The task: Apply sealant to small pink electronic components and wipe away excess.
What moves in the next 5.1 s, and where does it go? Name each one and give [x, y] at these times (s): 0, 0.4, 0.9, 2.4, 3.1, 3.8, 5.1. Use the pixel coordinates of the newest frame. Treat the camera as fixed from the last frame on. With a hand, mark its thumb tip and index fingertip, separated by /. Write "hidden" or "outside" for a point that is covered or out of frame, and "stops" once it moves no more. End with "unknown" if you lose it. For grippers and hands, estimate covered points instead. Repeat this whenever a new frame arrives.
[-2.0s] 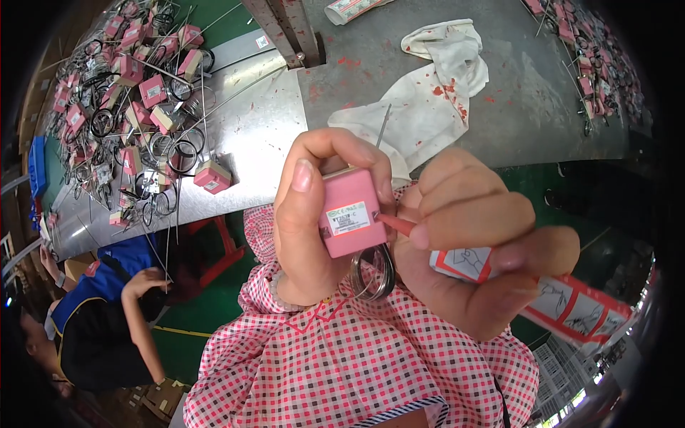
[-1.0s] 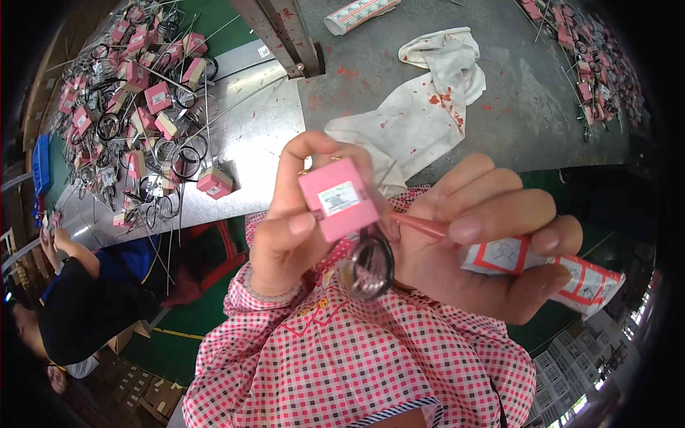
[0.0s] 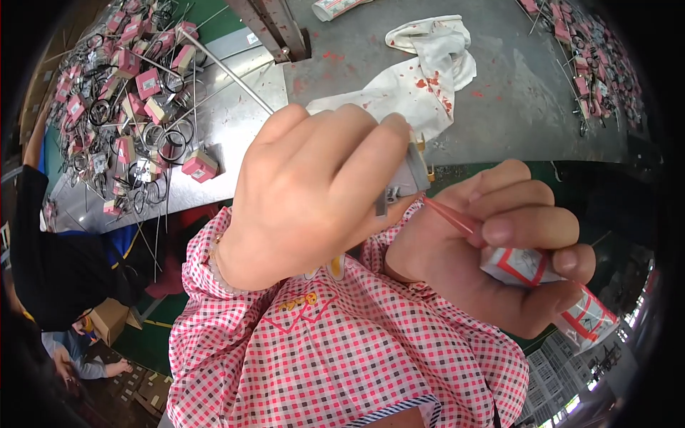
red and white sealant tube with nozzle: [535, 276] [517, 252] [509, 241] [509, 219] [541, 155] [550, 141] [503, 249]
pink thermostat with coiled probe: [407, 171] [404, 173] [404, 171] [403, 163] [40, 115] hidden hidden
pink thermostat with coiled probe: hidden hidden hidden hidden outside outside [327, 211]
left hand: [385, 198]/[393, 128] [379, 199]/[387, 131] [372, 191]/[383, 128] [370, 182]/[382, 124] unknown
right hand: [574, 308]/[572, 249] [555, 265]/[523, 215] [528, 232]/[494, 193] [534, 202]/[502, 172] [549, 132]/[527, 131] [555, 120]/[540, 122] [553, 256]/[518, 227]

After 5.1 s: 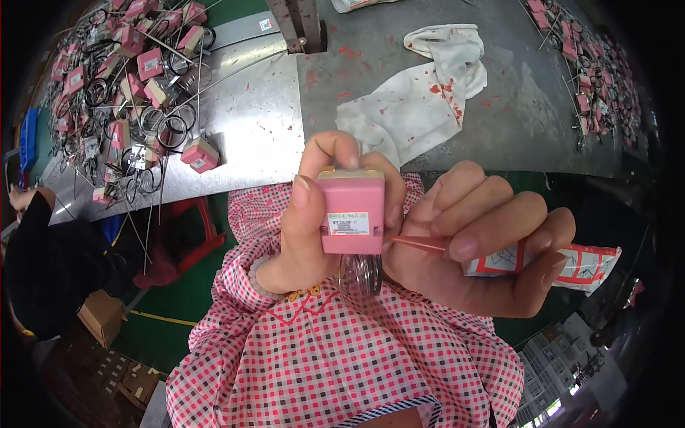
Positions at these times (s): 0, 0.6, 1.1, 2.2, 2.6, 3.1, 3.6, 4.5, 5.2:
red and white sealant tube with nozzle: [524, 261] [514, 255] [516, 239] [539, 306] [545, 306] [543, 251] [538, 212] [534, 188] [533, 180]
pink thermostat with coiled probe: [352, 214] [344, 217] [350, 218] [345, 177] [420, 157] [420, 158] [420, 158] [419, 150] [416, 143]
left hand: [265, 171]/[357, 158] [266, 181]/[348, 164] [277, 181]/[352, 167] [311, 203]/[308, 114] [426, 210]/[383, 88] [398, 204]/[455, 116] [387, 200]/[456, 113] [389, 194]/[460, 99] [391, 185]/[454, 94]
right hand: [563, 269]/[543, 244] [560, 256]/[509, 239] [558, 239]/[511, 218] [578, 314]/[567, 295] [586, 308]/[569, 294] [567, 250]/[557, 202] [545, 177]/[521, 139] [515, 133]/[504, 133] [494, 128]/[498, 126]

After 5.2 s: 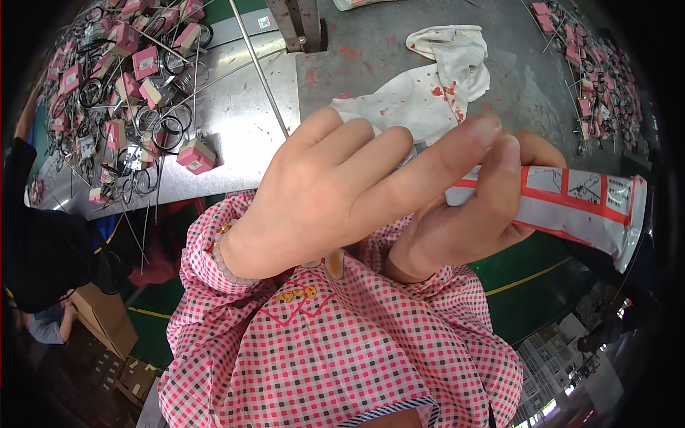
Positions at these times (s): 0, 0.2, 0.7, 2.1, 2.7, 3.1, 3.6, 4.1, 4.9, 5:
red and white sealant tube with nozzle: [537, 199] [540, 198] [561, 203] [550, 142] [539, 122] [540, 129] [538, 153] [483, 124] [528, 153] [547, 174]
pink thermostat with coiled probe: [417, 151] [413, 151] [37, 98] hidden hidden hidden hidden hidden hidden hidden
pink thermostat with coiled probe: hidden hidden hidden hidden hidden outside [263, 161] [385, 196] [376, 224] [362, 218]
right hand: [501, 144]/[504, 140] [517, 141]/[521, 150] [584, 197]/[568, 181] [552, 126]/[542, 126] [541, 106]/[531, 106] [544, 112]/[532, 113] [549, 132]/[534, 130] [498, 105]/[491, 113] [562, 118]/[542, 138] [585, 147]/[562, 159]

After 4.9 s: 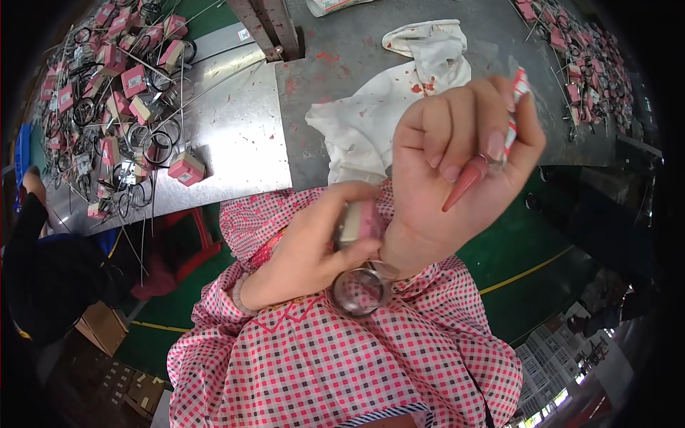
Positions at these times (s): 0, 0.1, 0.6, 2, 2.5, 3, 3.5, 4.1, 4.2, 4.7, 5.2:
red and white sealant tube with nozzle: [501, 139] [524, 159] [504, 220] [483, 219] [491, 287] [505, 273] [526, 218] [526, 228] [526, 236] [526, 235] [517, 244]
pink thermostat with coiled probe: [360, 225] [340, 219] [332, 234] [338, 236] [341, 224] [356, 227] [378, 219] [329, 225] [332, 228] [327, 233] [319, 231]
left hand: [377, 249]/[368, 191] [364, 260]/[343, 167] [360, 308]/[308, 170] [371, 298]/[336, 180] [370, 298]/[336, 166] [369, 293]/[347, 161] [391, 283]/[353, 168] [301, 287]/[316, 149] [295, 289]/[327, 157] [295, 253]/[339, 168] [292, 220]/[334, 165]
right hand: [535, 99]/[514, 122] [564, 126]/[538, 142] [562, 212]/[528, 194] [566, 214]/[495, 204] [535, 331]/[485, 278] [563, 295]/[538, 260] [577, 209]/[552, 202] [568, 228]/[556, 210] [566, 233]/[552, 213] [577, 253]/[519, 238] [569, 262]/[523, 234]

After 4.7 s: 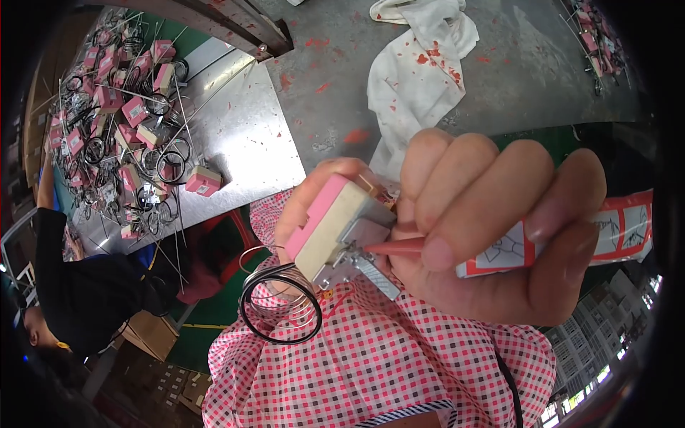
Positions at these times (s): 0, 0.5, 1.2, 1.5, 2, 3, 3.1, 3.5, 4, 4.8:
red and white sealant tube with nozzle: [535, 241] [528, 247] [528, 254] [530, 252] [531, 245] [552, 170] [573, 122] [546, 45] [509, 40] [531, 56]
pink thermostat with coiled probe: [337, 230] [329, 229] [322, 230] [319, 230] [317, 229] [309, 196] [223, 184] hidden hidden hidden
left hand: [300, 257]/[347, 159] [298, 223]/[339, 157] [327, 246]/[329, 156] [315, 234]/[326, 154] [310, 224]/[322, 154] [266, 258]/[305, 133] [176, 216]/[218, 129] unknown
right hand: [604, 268]/[525, 245] [596, 272]/[536, 236] [584, 274]/[524, 226] [578, 277]/[516, 217] [610, 255]/[535, 204] [612, 147]/[556, 141] [617, 95]/[575, 89] [545, 17]/[531, 24] [507, 24]/[493, 31] [529, 38]/[517, 46]

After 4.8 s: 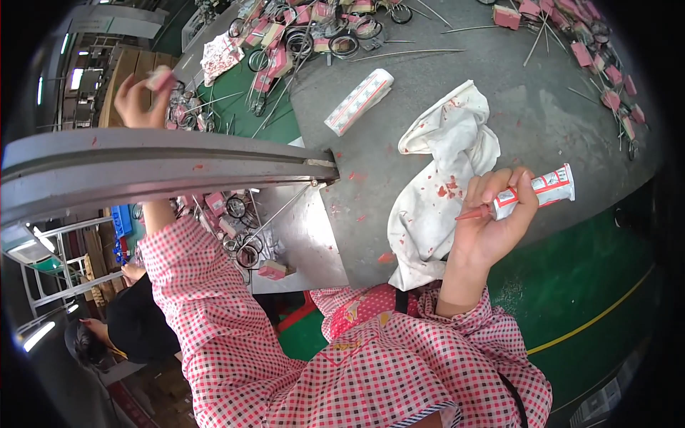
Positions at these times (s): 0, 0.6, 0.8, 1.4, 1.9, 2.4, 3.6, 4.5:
red and white sealant tube with nozzle: [524, 195] [475, 314] [447, 351] [394, 364] [379, 364] [379, 361] [398, 377] [403, 361]
pink thermostat with coiled probe: [161, 80] [322, 342] [355, 329] [348, 329] [348, 328] [348, 328] [349, 303] [367, 294]
left hand: [167, 90]/[153, 76] [285, 350]/[313, 308] [323, 331]/[357, 292] [314, 327]/[349, 290] [312, 330]/[352, 290] [312, 329]/[349, 295] [312, 308]/[352, 261] [369, 299]/[351, 278]
right hand: [529, 172]/[514, 184] [492, 302]/[467, 305] [472, 348]/[445, 350] [416, 378]/[386, 368] [394, 389]/[373, 374] [397, 378]/[370, 365] [421, 397]/[389, 378] [421, 365]/[396, 348]

